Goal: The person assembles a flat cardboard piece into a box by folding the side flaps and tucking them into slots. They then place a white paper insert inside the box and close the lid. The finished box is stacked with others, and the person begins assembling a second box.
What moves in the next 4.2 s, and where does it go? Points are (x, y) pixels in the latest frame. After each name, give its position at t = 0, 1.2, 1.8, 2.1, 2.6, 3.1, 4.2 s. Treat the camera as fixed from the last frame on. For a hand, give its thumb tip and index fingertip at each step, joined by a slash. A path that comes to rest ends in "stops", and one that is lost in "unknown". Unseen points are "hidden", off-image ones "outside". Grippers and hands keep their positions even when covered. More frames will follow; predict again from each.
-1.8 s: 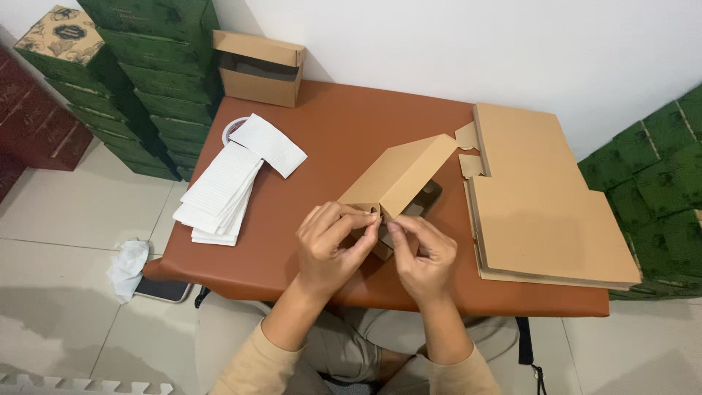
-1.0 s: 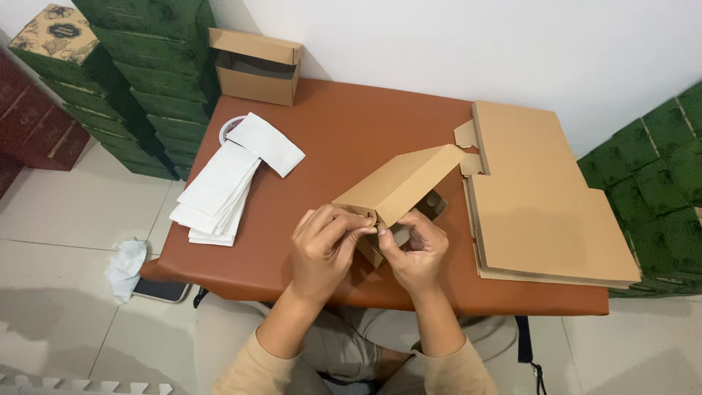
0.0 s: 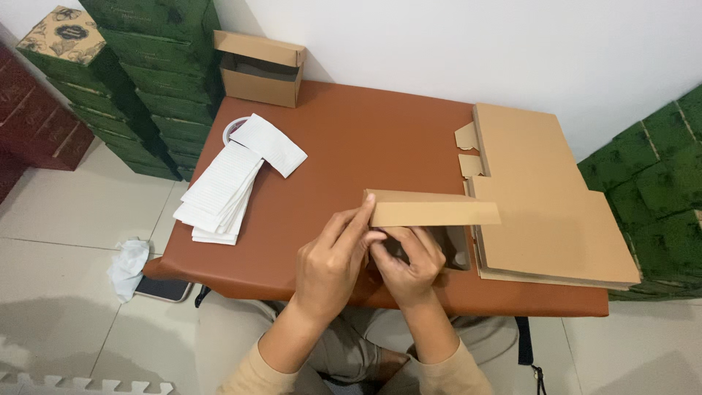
brown cardboard box with hinged lid: (426, 224) (420, 217) (421, 219) (409, 228) (399, 229) (405, 232) (387, 226)
left hand: (379, 231)/(372, 201) (363, 215)/(368, 190) (357, 215)/(357, 187) (345, 201)/(349, 177) (339, 181)/(353, 152) (458, 189)/(469, 188) (435, 151)/(441, 156)
right hand: (382, 227)/(379, 231) (377, 217)/(379, 211) (369, 218)/(375, 199) (386, 242)/(378, 235) (463, 233)/(477, 195) (456, 202)/(483, 194) (434, 174)/(438, 166)

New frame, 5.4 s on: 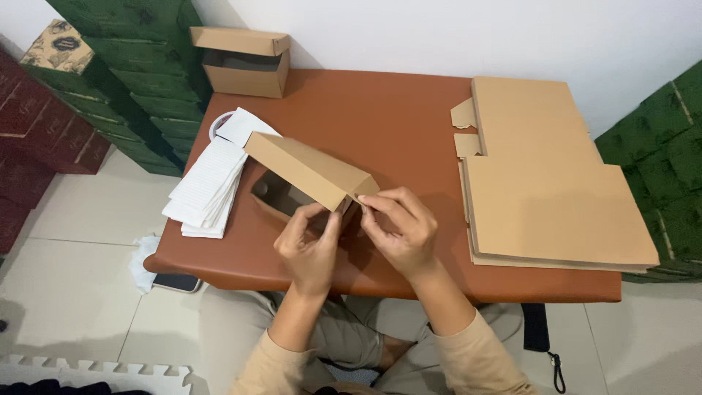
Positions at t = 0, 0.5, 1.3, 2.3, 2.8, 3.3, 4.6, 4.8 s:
brown cardboard box with hinged lid: (310, 183) (307, 182) (306, 181) (308, 184) (311, 189) (313, 195) (341, 189) (342, 190)
left hand: (331, 208)/(328, 211) (341, 213)/(342, 214) (338, 215)/(335, 219) (337, 219)/(305, 209) (359, 210)/(335, 205) (357, 210)/(340, 206) (292, 157)/(289, 139) (300, 159)/(310, 150)
right hand: (365, 203)/(362, 202) (351, 209)/(351, 206) (352, 207)/(348, 205) (355, 223)/(354, 224) (368, 205)/(369, 211) (368, 207)/(365, 208) (411, 147)/(412, 132) (402, 145)/(414, 127)

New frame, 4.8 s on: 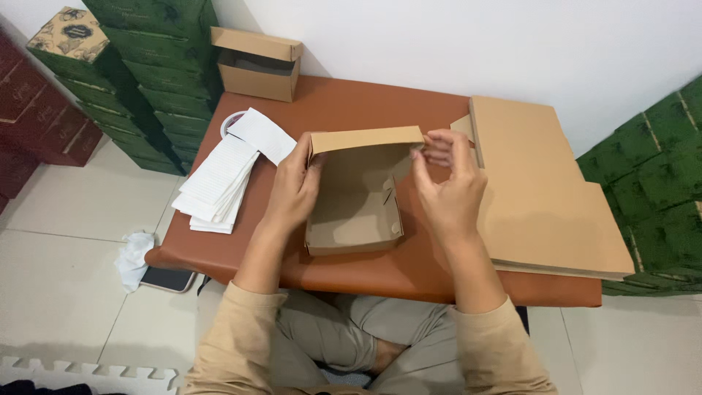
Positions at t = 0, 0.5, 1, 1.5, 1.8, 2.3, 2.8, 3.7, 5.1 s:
brown cardboard box with hinged lid: (359, 190) (365, 194) (369, 198) (368, 204) (371, 200) (372, 198) (363, 175) (363, 175) (370, 168)
white paper insert: (262, 135) (262, 135) (262, 135) (262, 135) (262, 135) (262, 135) (262, 135) (333, 184) (362, 202)
left hand: (318, 159)/(328, 151) (315, 174)/(329, 163) (330, 157)/(346, 145) (317, 133)/(333, 112) (337, 294)/(306, 179) (345, 279)/(316, 177) (234, 180)/(222, 157) (304, 195)/(303, 195) (319, 144)/(313, 114)
right hand: (418, 151)/(432, 134) (423, 156)/(428, 149) (434, 156)/(437, 160) (424, 143)/(438, 125) (426, 135)/(420, 126) (420, 141)/(413, 147) (425, 226)/(424, 215) (412, 235)/(419, 178) (423, 135)/(423, 129)

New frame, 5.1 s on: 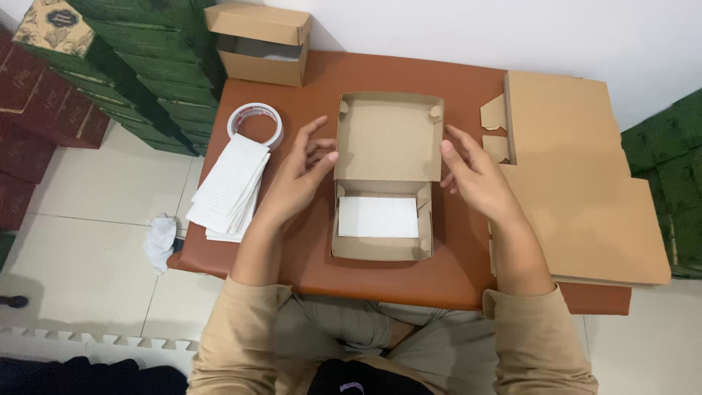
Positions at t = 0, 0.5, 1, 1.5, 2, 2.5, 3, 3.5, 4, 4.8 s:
brown cardboard box with hinged lid: (386, 178) (387, 217) (389, 227) (385, 228) (383, 229) (383, 226) (379, 229) (388, 238) (398, 260) outside
left hand: (331, 156)/(323, 118) (324, 214)/(344, 203) (333, 260)/(351, 235) (343, 284)/(356, 256) (356, 278)/(347, 254) (348, 257)/(333, 215) (350, 261)/(325, 189) (370, 285)/(341, 204) (356, 301)/(346, 243) (303, 238)/(291, 255)
right hand: (447, 144)/(448, 129) (448, 213)/(424, 196) (451, 235)/(427, 212) (444, 240)/(421, 216) (419, 267)/(436, 220) (410, 264)/(425, 242) (402, 290)/(438, 228) (388, 308)/(402, 251) (416, 311)/(417, 296) (284, 25)/outside

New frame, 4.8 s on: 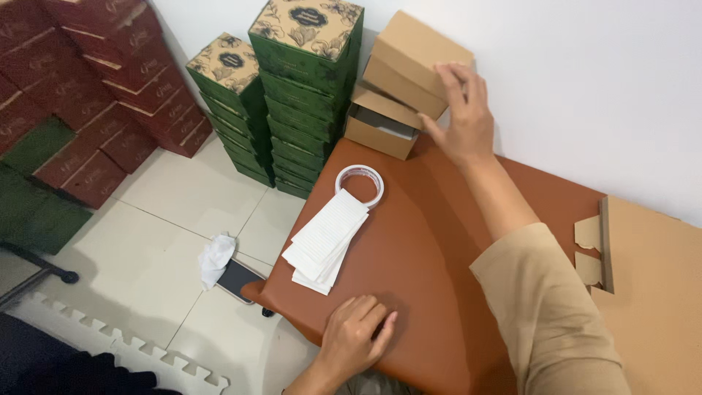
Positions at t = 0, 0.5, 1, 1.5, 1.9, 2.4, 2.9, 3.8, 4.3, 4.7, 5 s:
brown cardboard box with hinged lid: (417, 66) (396, 89) (394, 87) (394, 112) stops
flat cardboard box blank: (660, 302) (660, 302) (660, 302) (660, 302) (660, 302) (660, 302) (660, 321) (664, 321) (658, 316) (658, 316) (661, 311)
left hand: (391, 312)/(375, 326) (391, 310)/(375, 325) (390, 309)/(375, 325) (400, 315)/(403, 293) (407, 325)/(411, 294) (409, 325)/(414, 291) (404, 322)/(410, 289) (409, 322)/(414, 287) stops
right hand: (424, 115)/(439, 68) (412, 131)/(410, 98) (402, 134)/(408, 91) (490, 294)/(520, 245) outside/(644, 379) outside/(649, 373) outside outside outside outside outside/(667, 385)

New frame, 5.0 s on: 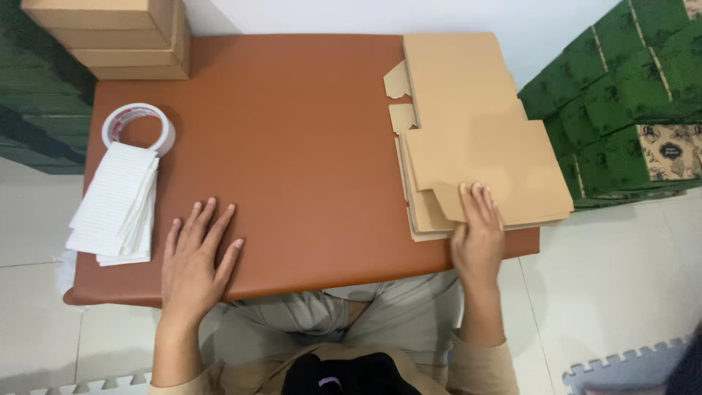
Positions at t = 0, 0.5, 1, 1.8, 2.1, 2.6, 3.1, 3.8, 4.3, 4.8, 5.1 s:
flat cardboard box blank: (476, 127) (561, 72) (341, 152) (291, 173) (293, 173) (299, 176) (290, 175) (292, 182) (327, 205) (392, 181) (377, 153)
left hand: (238, 243)/(230, 206) (227, 245)/(220, 217) (275, 300)/(273, 282) (263, 260)/(261, 254) (249, 257)/(243, 220) (210, 258)/(221, 244) (215, 259)/(223, 241) (236, 285)/(227, 262) (238, 296)/(236, 272) (253, 262)/(251, 228) (268, 287)/(245, 234)
right hand: (471, 227)/(464, 186) (630, 201)/(645, 172) (392, 237)/(396, 221) (344, 256)/(341, 249) (335, 242)/(327, 208) (321, 289)/(298, 258) (292, 281)/(265, 262) (317, 286)/(290, 239) (341, 280)/(341, 282) (465, 184)/(473, 190) (451, 153)/(457, 138)

